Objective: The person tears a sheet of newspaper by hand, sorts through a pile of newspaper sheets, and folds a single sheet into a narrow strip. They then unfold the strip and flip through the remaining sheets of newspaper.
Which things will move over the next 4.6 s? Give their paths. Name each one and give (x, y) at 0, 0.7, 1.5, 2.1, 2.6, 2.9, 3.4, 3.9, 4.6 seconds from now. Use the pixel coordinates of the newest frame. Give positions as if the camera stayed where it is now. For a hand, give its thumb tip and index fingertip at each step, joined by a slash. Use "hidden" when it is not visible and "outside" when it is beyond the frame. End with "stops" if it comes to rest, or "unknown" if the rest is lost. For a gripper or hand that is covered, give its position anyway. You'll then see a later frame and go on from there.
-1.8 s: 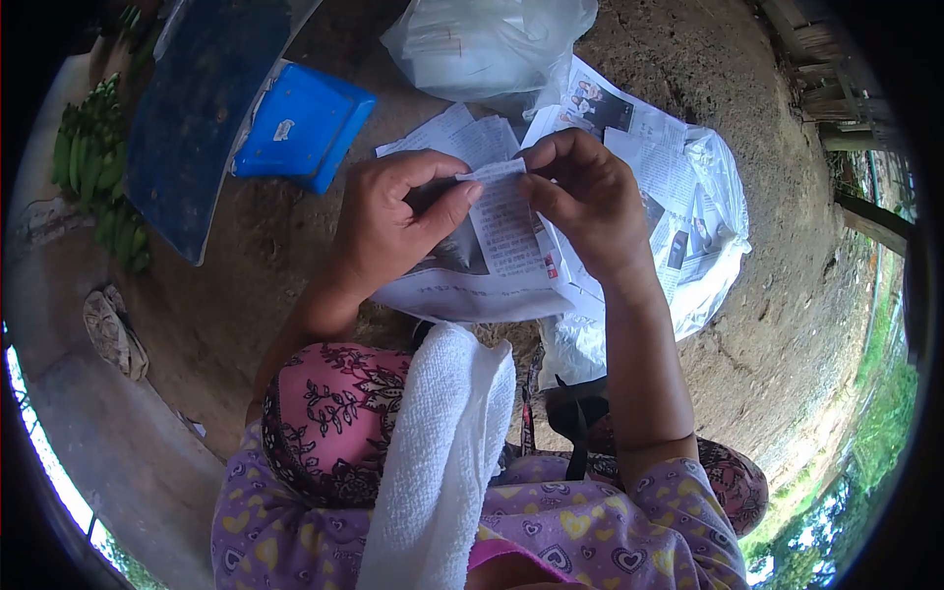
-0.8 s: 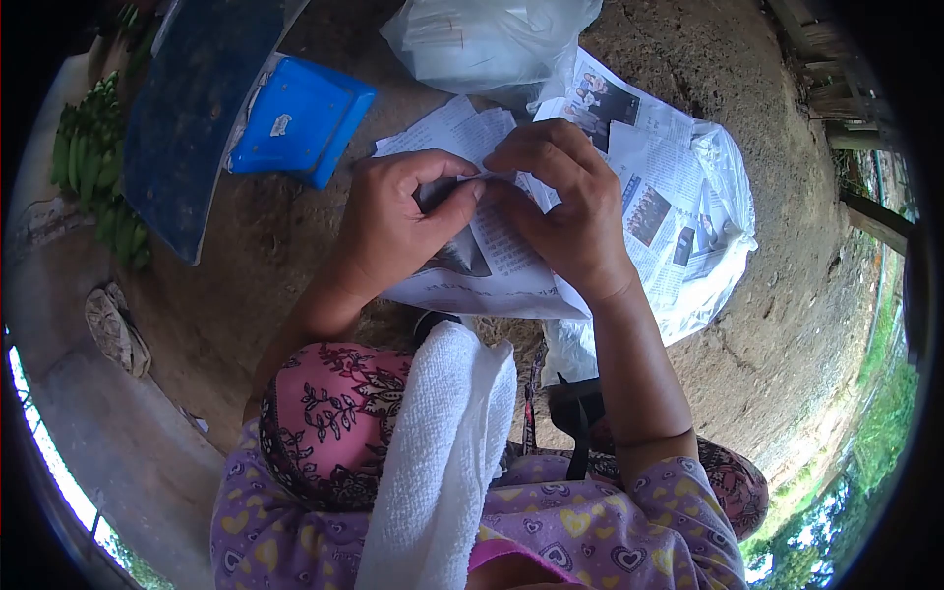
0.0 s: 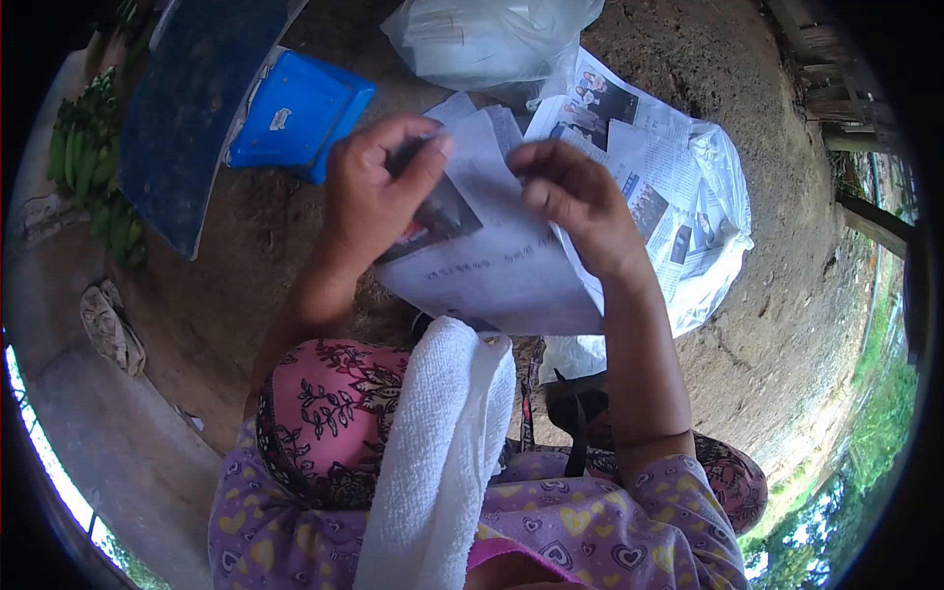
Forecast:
newspaper sheet with kitchen appliance photo: (494, 243) (500, 159) (498, 166) (497, 163) (498, 163) (496, 163) (505, 169) (515, 214) (519, 234)
left hand: (445, 143)/(438, 136) (490, 181)/(482, 158) (477, 182)/(481, 172) (474, 182)/(479, 163) (482, 185)/(478, 172) (476, 181)/(473, 165) (447, 168)/(445, 162) (403, 188)/(397, 191) (519, 158)/(514, 143)
right hand: (519, 193)/(524, 183) (502, 194)/(502, 170) (493, 200)/(506, 169) (483, 206)/(498, 173) (482, 207)/(492, 171) (480, 207)/(491, 173) (557, 168)/(543, 156) (663, 199)/(653, 203) (661, 207)/(664, 199)

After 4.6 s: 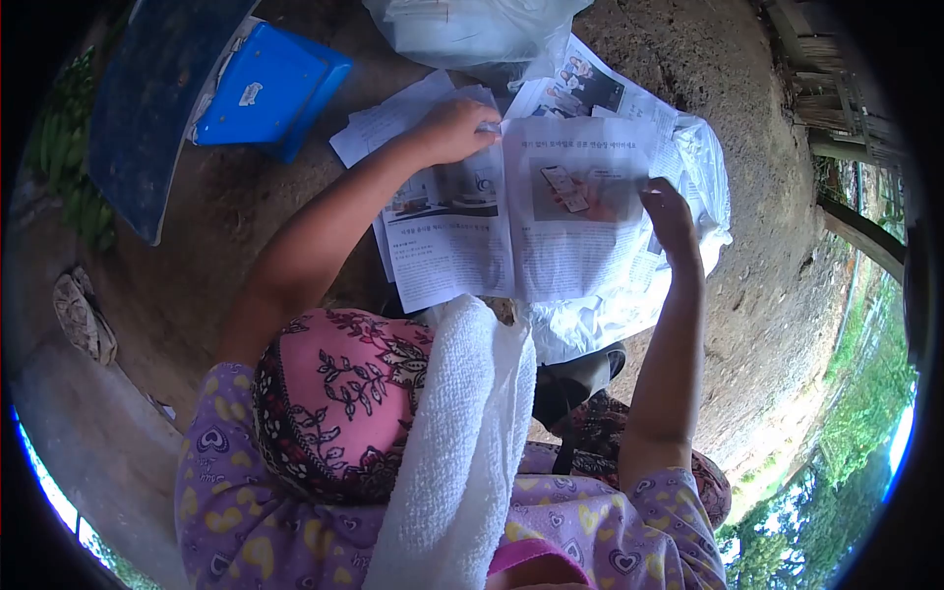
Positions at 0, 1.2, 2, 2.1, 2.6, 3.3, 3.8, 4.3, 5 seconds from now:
newspaper sheet with kitchen appliance photo: (494, 218) (452, 228) (452, 188) (452, 188) hidden hidden hidden hidden hidden
newspaper half with smartphone photo: hidden (566, 262) (699, 268) (736, 264) (429, 181) hidden hidden hidden (367, 139)
stack of torn newspaper pages: (398, 130) (398, 130) (398, 130) (398, 130) (426, 190) (396, 154) (401, 99) (408, 92) (391, 169)
newspaper sheet with group photo: (620, 198) (620, 198) (620, 198) (620, 198) (620, 198) (620, 198) (620, 198) (620, 198) (565, 198)
left hand: (498, 140)/(494, 125) (405, 182)/(403, 163) (374, 175)/(366, 154) (375, 172)/(367, 149) (358, 141)/(351, 125) (352, 172)/(337, 136) (367, 171)/(352, 128) (355, 128)/(346, 115) (363, 168)/(334, 126)
right hand: (642, 197)/(644, 190) (625, 202)/(621, 198) (746, 244)/(731, 229) (744, 231)/(729, 220) (466, 136)/(480, 115) (462, 163)/(458, 149) (429, 148)/(465, 85) (455, 111)/(456, 103) (593, 177)/(609, 169)

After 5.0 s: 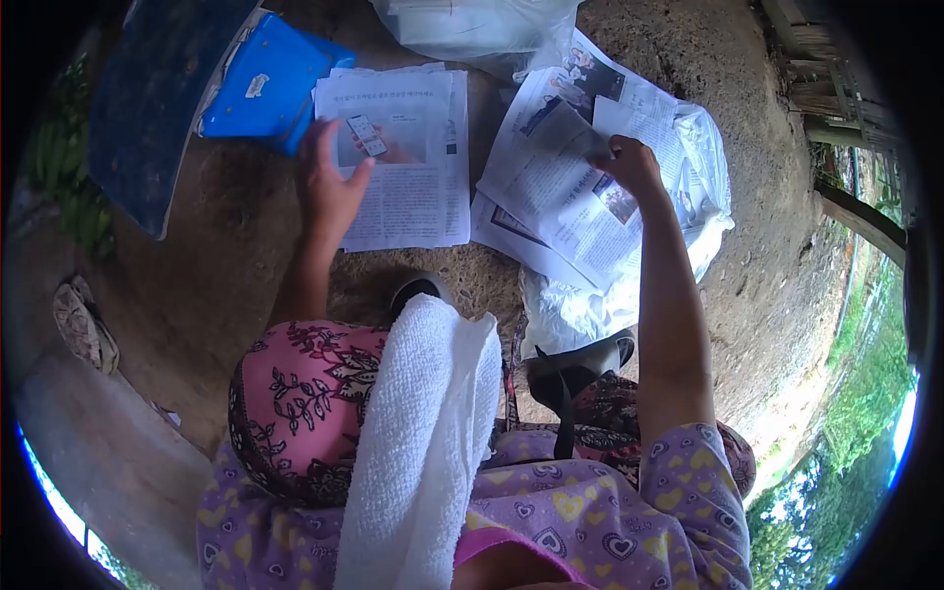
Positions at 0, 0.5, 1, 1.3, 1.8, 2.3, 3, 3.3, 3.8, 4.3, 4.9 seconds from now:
newspaper sheet with group photo: (568, 184) (548, 158) (503, 141) (493, 140) (471, 137) (445, 133) (436, 162) (474, 128) (441, 125) (436, 126) (432, 134)
left hand: (367, 160)/(337, 118) (488, 183)/(489, 146) (458, 154)/(477, 146) (461, 171)/(456, 132) (485, 193)/(456, 128) (399, 138)/(412, 113) (341, 154)/(357, 132) (423, 147)/(421, 104) (418, 161)/(420, 141) (431, 162)/(422, 130) (419, 164)/(409, 158)
right hand: (594, 163)/(610, 156) (600, 143)/(589, 131) (484, 171)/(497, 141) (465, 184)/(476, 150) (465, 160)/(468, 148) (578, 105)/(600, 90) (484, 132)/(473, 122) (457, 155)/(467, 127) (433, 178)/(447, 126) (433, 180)/(444, 137) (462, 145)/(471, 124)

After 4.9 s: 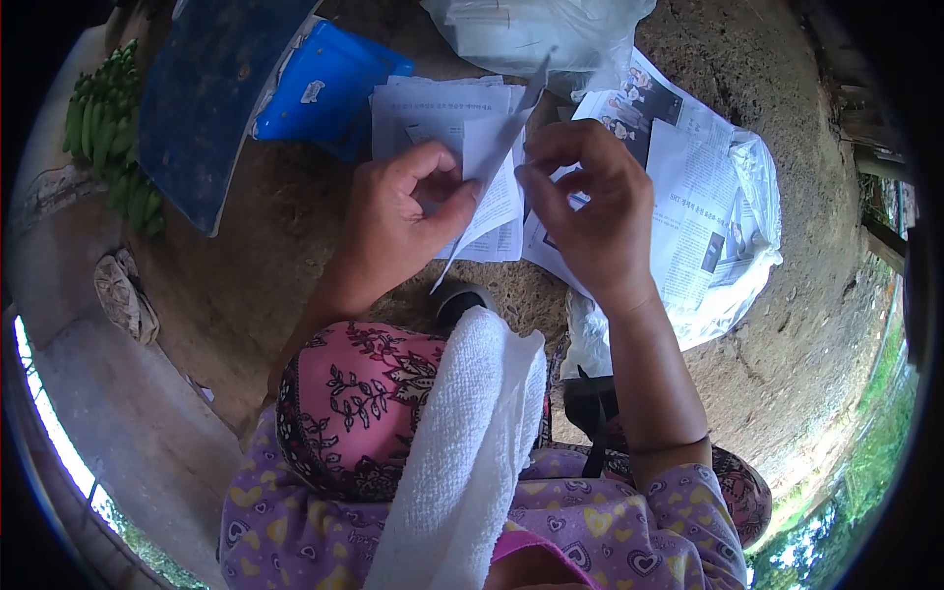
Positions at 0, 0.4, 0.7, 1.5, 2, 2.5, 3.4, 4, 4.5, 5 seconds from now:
newspaper sheet with group photo: (491, 165) (494, 170) (499, 171) (502, 172) (484, 183) (490, 187) (483, 190) (484, 189) (482, 186) (483, 181)
left hand: (477, 190)/(467, 183) (483, 184)/(478, 167) (486, 184)/(481, 167) (508, 200)/(485, 177) (505, 184)/(497, 171) (497, 184)/(496, 166) (489, 186)/(485, 166) (487, 187)/(486, 168) (484, 185)/(482, 169) (487, 177)/(490, 164)
right hand: (520, 175)/(530, 154) (500, 185)/(504, 163) (510, 181)/(511, 164) (525, 185)/(527, 172) (522, 188)/(520, 170) (527, 199)/(522, 179) (516, 199)/(510, 181) (515, 195)/(510, 182) (514, 192)/(508, 182) (516, 190)/(518, 177)

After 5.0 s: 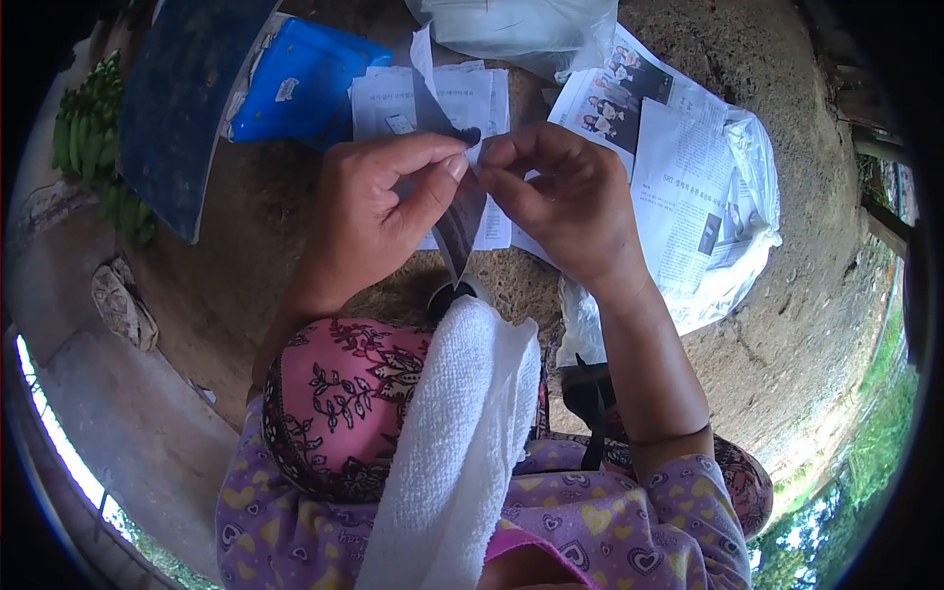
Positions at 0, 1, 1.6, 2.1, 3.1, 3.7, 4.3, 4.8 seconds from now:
newspaper sheet with group photo: (454, 170) (515, 170) (520, 216) (516, 218) (509, 238) (509, 208) (475, 173) (451, 145)
newspaper half with green hexagon: hidden hidden hidden hidden hidden hidden (617, 206) (647, 176)
left hand: (457, 165)/(461, 152) (339, 134)/(348, 137) (411, 122)/(407, 96) (516, 155)/(504, 146) (450, 181)/(452, 154) (436, 127)/(433, 124) (403, 121)/(401, 117) (404, 148)/(394, 133)
right hand: (488, 177)/(491, 163) (712, 136)/(702, 130) (551, 142)/(560, 121) (547, 153)/(547, 136) (634, 202)/(632, 187) (676, 159)/(678, 166) (702, 176)/(696, 180) (709, 201)/(705, 196)

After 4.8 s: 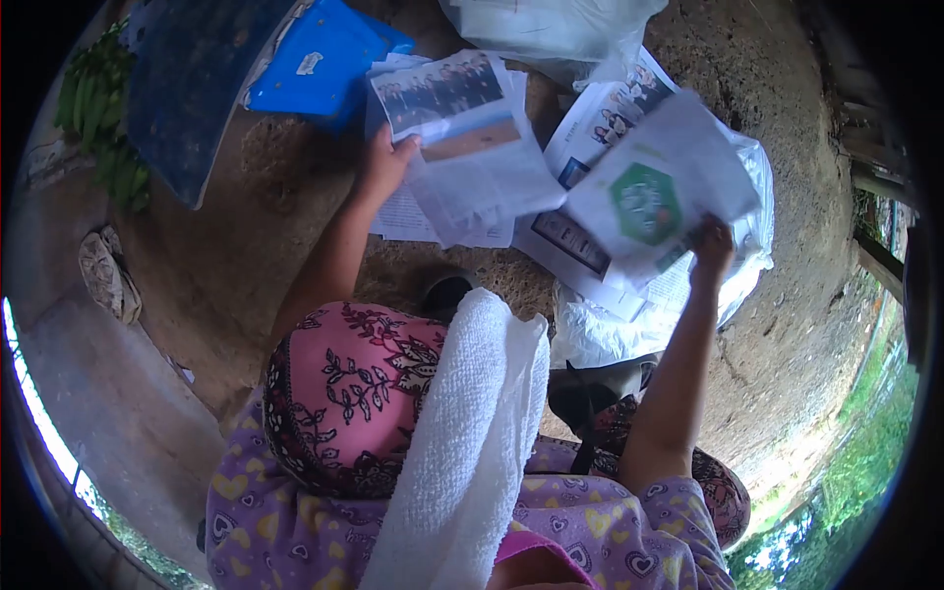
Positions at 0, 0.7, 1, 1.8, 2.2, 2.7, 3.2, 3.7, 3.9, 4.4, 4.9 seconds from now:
newspaper sheet with group photo: (465, 140) (396, 130) hidden hidden hidden hidden hidden hidden hidden hidden hidden
newspaper half with green hexagon: (656, 189) (470, 166) (480, 147) stops
folded newspaper sheet with small dark photo: (705, 192) (705, 192) (682, 213) (624, 225) (619, 191) (643, 164) (600, 141) (632, 151) (634, 139) (637, 155) (619, 143)
left hand: (418, 138)/(409, 122) (383, 121)/(373, 104) (390, 132)/(373, 105) (536, 190)/(532, 161) (536, 165)/(544, 166) (543, 169)/(540, 130) (517, 164)/(518, 140) (511, 145)/(517, 105) (528, 153)/(526, 127) (531, 153)/(526, 135) (522, 151)/(521, 128)
right hand: (708, 220)/(705, 214) (520, 147)/(528, 142) (659, 159)/(684, 147) (641, 188)/(650, 188) (538, 209)/(557, 161) (538, 192)/(553, 153) (548, 175)/(547, 157) (570, 155)/(570, 150) (543, 166)/(544, 149) (523, 182)/(537, 162) (520, 173)/(536, 155)

